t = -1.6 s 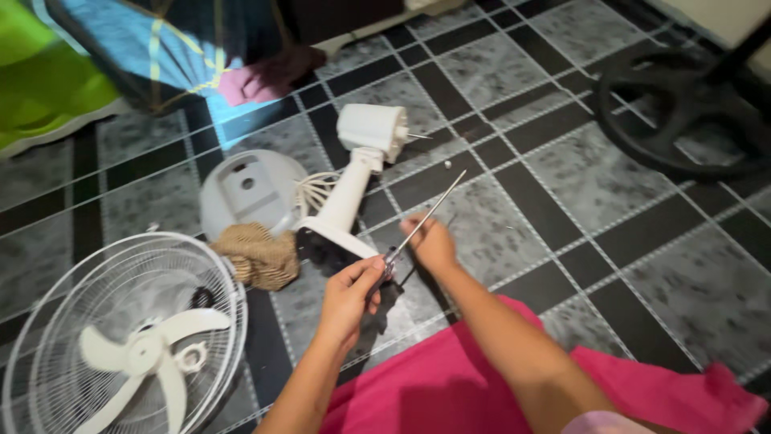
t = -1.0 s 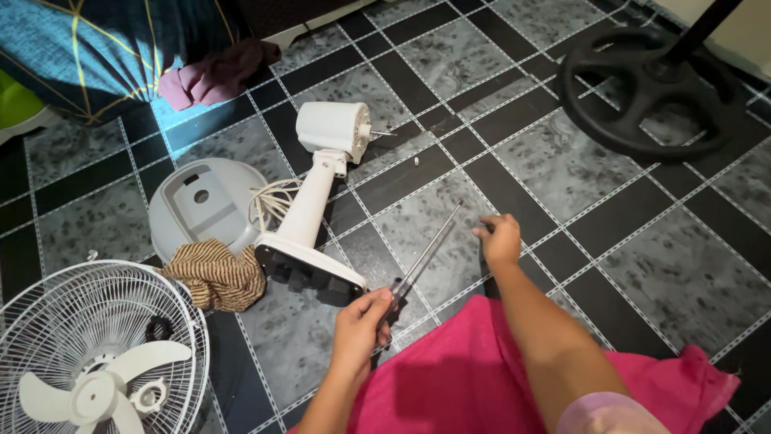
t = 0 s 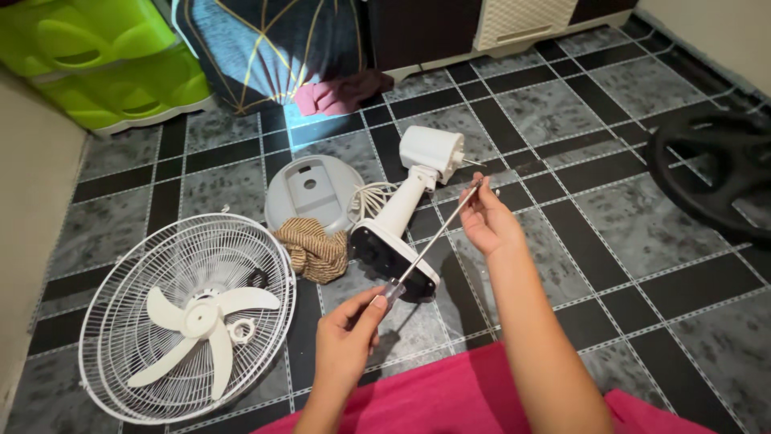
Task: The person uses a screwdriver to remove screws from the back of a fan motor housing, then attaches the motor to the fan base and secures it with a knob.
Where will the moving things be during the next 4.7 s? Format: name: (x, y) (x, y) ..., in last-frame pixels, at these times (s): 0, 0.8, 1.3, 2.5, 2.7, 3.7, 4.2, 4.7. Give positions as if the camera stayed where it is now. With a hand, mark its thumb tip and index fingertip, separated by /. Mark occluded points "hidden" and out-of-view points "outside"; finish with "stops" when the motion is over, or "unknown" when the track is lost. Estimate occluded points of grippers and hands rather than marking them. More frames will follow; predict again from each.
long screwdriver with dark handle: (416, 262) (396, 287) (395, 291) (339, 324) stops
small metal screw: (478, 183) (465, 201) (462, 212) (380, 257) (380, 257) (379, 255) (381, 253) hidden
left hand: (381, 302)/(386, 293) (377, 335)/(367, 311) (375, 335)/(367, 312) (313, 362)/(320, 358) (313, 360)/(319, 356) (313, 355)/(318, 350) (317, 356)/(314, 348) (320, 360)/(316, 348)
right hand: (487, 179)/(477, 176) (472, 196)/(466, 198) (472, 205)/(463, 204) (388, 260)/(385, 251) (388, 262)/(385, 251) (386, 261)/(383, 251) (387, 262)/(385, 254) (386, 259)/(398, 230)

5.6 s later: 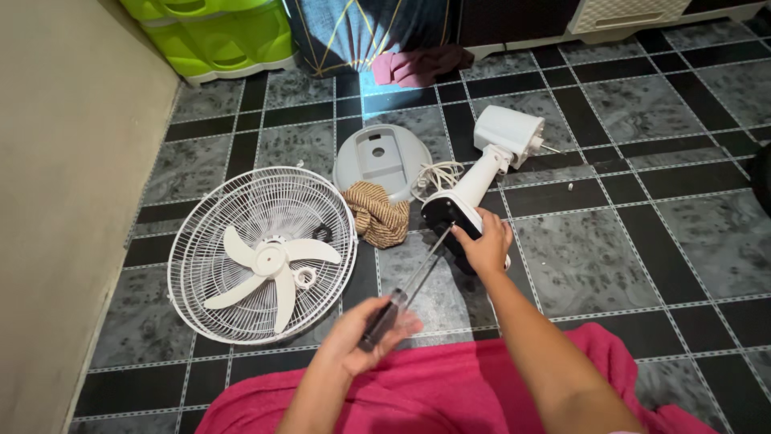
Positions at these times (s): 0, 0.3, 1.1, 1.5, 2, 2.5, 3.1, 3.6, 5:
long screwdriver with dark handle: (407, 287) (407, 278) (404, 279) (408, 276) (408, 274) (416, 275) (417, 272) (421, 271) (405, 279)
left hand: (384, 298)/(392, 295) (401, 313)/(391, 287) (368, 288)/(382, 297) (393, 301)/(385, 287) (400, 308)/(391, 281) (404, 308)/(394, 290) (408, 315)/(399, 283) (407, 310)/(403, 284) (390, 299)/(393, 284)

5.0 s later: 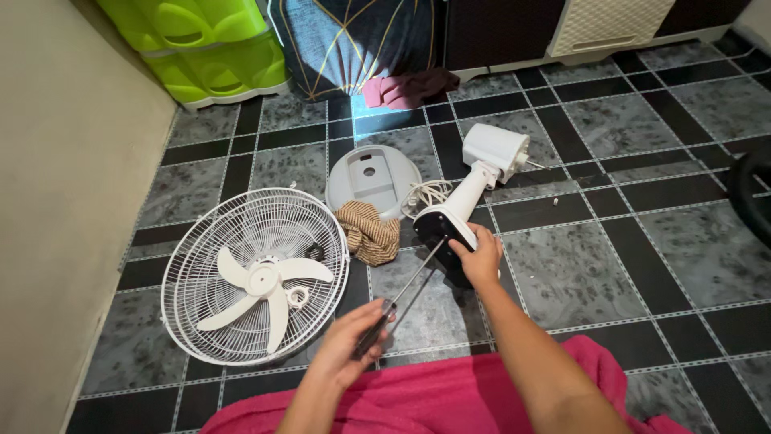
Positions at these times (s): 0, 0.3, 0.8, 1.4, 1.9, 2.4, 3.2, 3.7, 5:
left hand: (384, 316)/(387, 301) (393, 332)/(388, 309) (390, 321)/(390, 315) (397, 330)/(397, 308) (404, 329)/(407, 309) (395, 326)/(399, 302) (399, 333)/(392, 306) (403, 335)/(402, 309) (402, 329)/(401, 296)

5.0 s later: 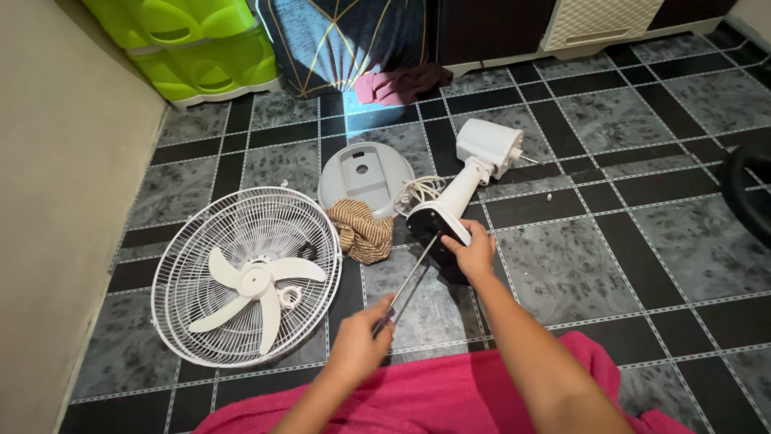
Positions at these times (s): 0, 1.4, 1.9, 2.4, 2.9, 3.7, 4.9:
long screwdriver with dark handle: (400, 291) (483, 308) (469, 303) (467, 309) stops
small white plastic piece: (548, 197) (551, 183) (535, 183) (519, 126) (483, 166) (498, 203) (519, 200)
left hand: (394, 328)/(392, 294) (454, 334)/(467, 317) (450, 327)/(459, 305) (465, 280)/(466, 265) (481, 203)/(474, 172) (486, 224)/(482, 208) (476, 196)/(480, 204)
right hand: (444, 240)/(458, 226) (549, 205)/(551, 188) (539, 189)/(540, 183) (532, 141)/(526, 130) (500, 172)/(498, 167) (518, 213)/(516, 198) (522, 203)/(514, 212)

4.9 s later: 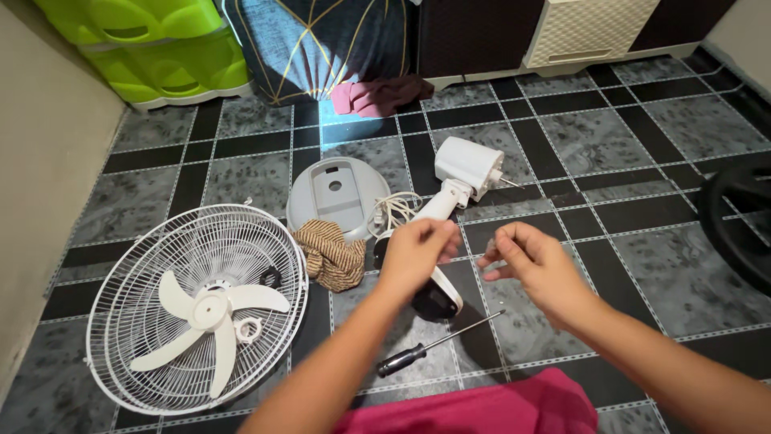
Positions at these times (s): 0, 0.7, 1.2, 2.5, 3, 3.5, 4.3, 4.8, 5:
white fan motor with stand: (441, 207) (435, 207) (453, 218) (426, 224) (415, 231) stops
small white plastic piece: (493, 247) (516, 248) hidden hidden hidden hidden hidden hidden hidden
left hand: (451, 227)/(454, 235) (433, 228)/(421, 205) (451, 247)/(444, 218) (434, 260)/(420, 215) (398, 304)/(380, 285) (401, 306)/(395, 296) (414, 312)/(392, 297) (425, 312)/(377, 292) (423, 313)/(377, 291)
right hand: (498, 240)/(490, 248) (529, 247)/(516, 246) (550, 249)/(540, 250) (453, 167)/(452, 164) (414, 175)/(412, 173) (413, 180)/(414, 179) (420, 187)/(421, 185) stops

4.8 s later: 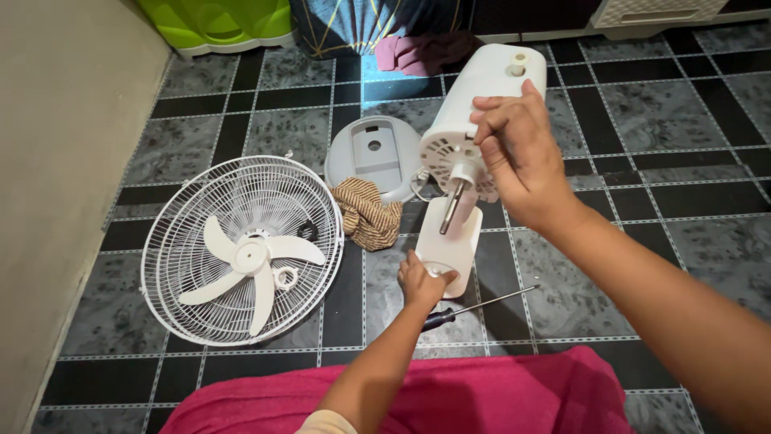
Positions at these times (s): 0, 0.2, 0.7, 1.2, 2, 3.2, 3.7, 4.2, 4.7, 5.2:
white fan motor with stand: (464, 193) (465, 193) (475, 176) (460, 173) (313, 81) (344, 86) (428, 129) (439, 157) (459, 142) (466, 155)
round grey fan base: (375, 158) (375, 158) (375, 158) (375, 158) (375, 158) (486, 180) (480, 226) (482, 221) (478, 220) (475, 221)
left hand: (458, 276)/(411, 251) (457, 277)/(412, 250) (498, 182)/(487, 154) (469, 173)/(467, 159) (357, 100)/(339, 79) (398, 99)/(374, 76) (476, 138)/(459, 118) (480, 167)/(474, 159) (483, 167)/(480, 160) (490, 178)/(487, 160)
right hand: (484, 137)/(485, 136) (485, 136)/(487, 134) (507, 119)/(506, 118) (572, 146)/(572, 148) (429, 232)/(434, 226) (483, 244)/(484, 228) (475, 272)/(502, 224) stops

